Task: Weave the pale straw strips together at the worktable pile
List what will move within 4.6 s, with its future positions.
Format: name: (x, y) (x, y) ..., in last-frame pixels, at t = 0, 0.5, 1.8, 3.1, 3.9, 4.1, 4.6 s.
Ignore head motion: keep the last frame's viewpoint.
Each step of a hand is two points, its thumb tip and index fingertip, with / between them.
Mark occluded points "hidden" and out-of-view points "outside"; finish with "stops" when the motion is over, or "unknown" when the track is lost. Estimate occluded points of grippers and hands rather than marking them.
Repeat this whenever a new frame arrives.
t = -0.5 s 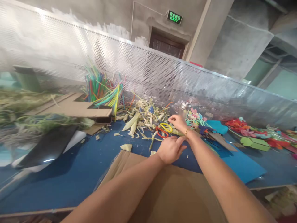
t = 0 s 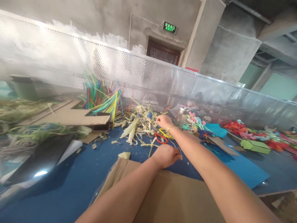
blue twine: (150, 115) (150, 111) (138, 126) hidden (159, 131) (163, 126) (164, 133)
left hand: (182, 158)/(176, 159) (168, 140)/(167, 143) (129, 123)/(134, 121) (127, 123)/(122, 122) (149, 121)/(148, 124) (137, 120)/(136, 122) (127, 118)/(127, 121)
right hand: (156, 122)/(156, 123) (152, 103)/(152, 105) (200, 120)/(198, 119) (196, 123)/(195, 126) (188, 119)/(188, 120) (195, 122)/(196, 122) (190, 122)/(191, 123)

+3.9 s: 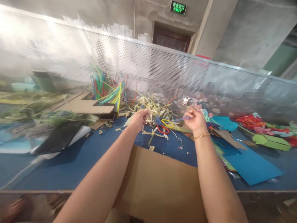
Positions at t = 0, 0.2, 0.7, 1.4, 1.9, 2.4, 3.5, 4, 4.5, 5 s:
blue twine: (159, 121) (163, 117) (165, 123) (166, 123) (165, 123) (164, 125) hidden hidden hidden hidden
left hand: (149, 111)/(147, 114) (138, 110)/(136, 112) (128, 108)/(128, 110) (140, 112)/(140, 115) (148, 118)/(148, 117) (146, 122)/(140, 120) (146, 119)/(146, 118) (136, 110)/(140, 109) (131, 121)/(129, 119) (137, 114)/(136, 114)
right hand: (190, 109)/(190, 110) (198, 113)/(199, 114) (193, 113)/(194, 114) (175, 120)/(175, 120) (171, 119)/(171, 118) (172, 119)/(172, 120) (128, 104)/(124, 102) (163, 114)/(162, 112) (172, 118)/(172, 113) (173, 116)/(173, 113)

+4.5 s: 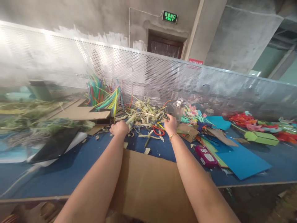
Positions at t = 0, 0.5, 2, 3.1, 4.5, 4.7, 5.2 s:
long green husk strip: hidden hidden hidden (154, 94) (122, 113) (127, 111) hidden
left hand: (127, 125)/(125, 122) (133, 117)/(132, 118) (138, 124)/(140, 126) (141, 120)/(143, 121) (135, 112)/(132, 118) (138, 113)/(137, 116) (129, 120)/(129, 118)
right hand: (167, 120)/(167, 115) (168, 118)/(168, 115) (152, 109)/(153, 110) (154, 91)/(154, 91) (151, 121)/(150, 122) (138, 118)/(138, 115) (147, 107)/(146, 107)

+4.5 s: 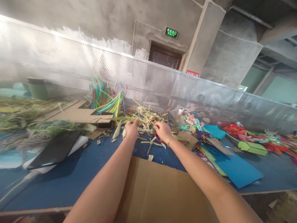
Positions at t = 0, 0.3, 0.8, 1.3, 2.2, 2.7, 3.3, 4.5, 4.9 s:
left hand: (139, 118)/(136, 123) (143, 119)/(140, 122) (132, 125)/(131, 123) (132, 125)/(131, 121) (133, 130)/(132, 126) (132, 129)/(131, 125) stops
right hand: (154, 127)/(153, 128) (142, 125)/(142, 121) (150, 113)/(149, 113) (136, 121)/(134, 118) (126, 121)/(125, 122) (128, 122)/(130, 121) (128, 118)/(132, 121) (150, 118)/(149, 119) (142, 120)/(139, 116)

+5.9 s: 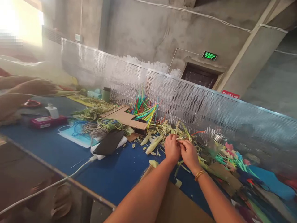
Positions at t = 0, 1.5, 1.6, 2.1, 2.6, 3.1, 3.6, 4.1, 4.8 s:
pale straw strip: hidden hidden hidden hidden hidden (194, 142) (183, 141) (179, 142) hidden
left hand: (178, 143)/(180, 138) (181, 148)/(181, 149) (181, 147)/(181, 149) (174, 140)/(173, 140) (170, 138)/(170, 139) (185, 146)/(184, 146) (189, 146)/(184, 146) (175, 134)/(169, 136) (167, 132)/(162, 132)
right hand: (181, 145)/(177, 142) (185, 150)/(183, 152) (185, 151)/(185, 153) (189, 150)/(189, 152) (192, 149)/(192, 152) (194, 148)/(193, 149) (185, 148)/(185, 149) (187, 151)/(185, 151) (187, 152)/(190, 156)

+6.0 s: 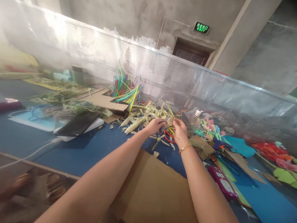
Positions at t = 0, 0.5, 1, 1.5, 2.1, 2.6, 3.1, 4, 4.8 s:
blue twine: hidden (161, 118) (164, 121) (166, 122) (164, 122) (165, 124) (167, 123) (164, 121) (163, 122)
left hand: (168, 124)/(167, 127) (157, 114)/(157, 115) (147, 113)/(149, 111) (165, 124)/(166, 122) (151, 117)/(152, 117) (139, 111)/(141, 109) (153, 120)/(156, 119) (162, 119)/(160, 122) (150, 114)/(151, 114)
right hand: (173, 121)/(175, 120) (168, 124)/(169, 122) (178, 122)/(177, 122) (169, 122)/(168, 121) (181, 121)/(180, 123) (184, 126)/(186, 124) (179, 125)/(179, 121) (169, 124)/(168, 126) (182, 123)/(180, 125)

